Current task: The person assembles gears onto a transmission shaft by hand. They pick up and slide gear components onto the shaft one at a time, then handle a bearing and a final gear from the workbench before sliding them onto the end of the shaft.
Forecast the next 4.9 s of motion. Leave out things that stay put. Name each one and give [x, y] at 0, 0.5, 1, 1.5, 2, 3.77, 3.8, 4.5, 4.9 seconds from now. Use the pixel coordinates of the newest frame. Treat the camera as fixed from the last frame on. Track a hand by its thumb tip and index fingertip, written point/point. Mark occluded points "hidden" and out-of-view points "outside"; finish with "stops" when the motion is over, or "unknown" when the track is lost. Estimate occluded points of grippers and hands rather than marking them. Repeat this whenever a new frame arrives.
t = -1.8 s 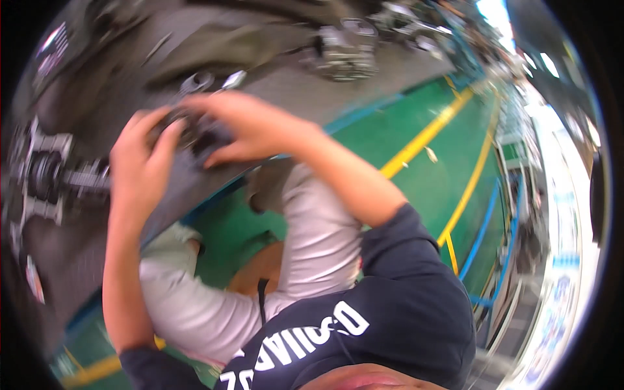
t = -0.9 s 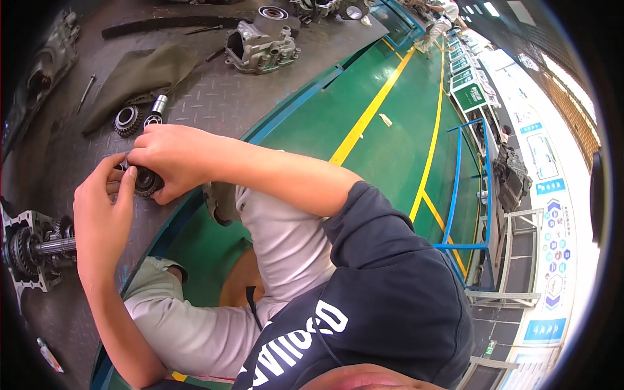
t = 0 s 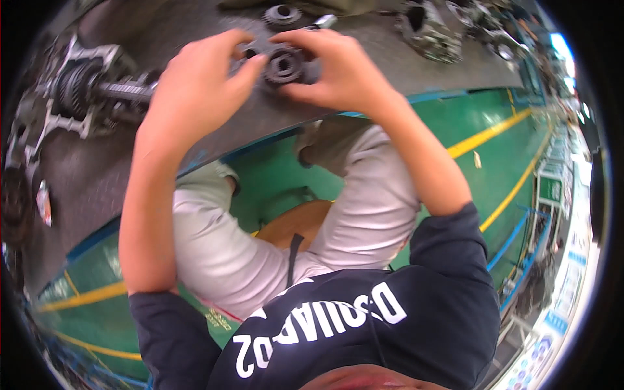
dark steel stepped gear: [285, 66] [276, 75] [268, 72] [304, 68] [288, 71] [270, 70] [268, 71] [290, 59] [286, 70]
left hand: [253, 60]/[244, 41] [243, 60]/[226, 49] [240, 74]/[223, 62] [280, 85]/[278, 78] [258, 96]/[253, 92] [247, 96]/[244, 62] [247, 97]/[243, 63] [255, 90]/[248, 61] [255, 90]/[245, 63]
right hand: [289, 86]/[276, 39] [296, 92]/[275, 47] [290, 88]/[269, 41] [318, 74]/[304, 27] [293, 93]/[269, 48] [268, 88]/[268, 59] [268, 89]/[269, 60] [303, 70]/[301, 38] [300, 84]/[297, 48]

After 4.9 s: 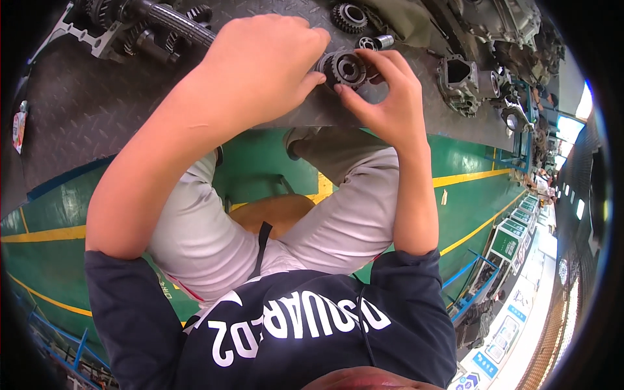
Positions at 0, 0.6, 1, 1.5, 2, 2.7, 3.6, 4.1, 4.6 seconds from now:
dark steel stepped gear: [346, 69] [347, 62] [346, 71] [347, 65] [372, 70] [349, 69] [344, 66] stops
left hand: [308, 74]/[311, 43] [301, 40]/[298, 22] [300, 61]/[299, 43] [303, 60]/[303, 43] [328, 60]/[316, 48] [314, 46]/[317, 28] [142, 237]/[137, 233] [134, 282]/[133, 281] [118, 312]/[121, 310]
right hand: [347, 85]/[361, 52] [342, 79]/[368, 48] [349, 93]/[352, 55] [338, 81]/[358, 52] [368, 80]/[374, 47] [341, 71]/[345, 33] [324, 4]/outside unknown

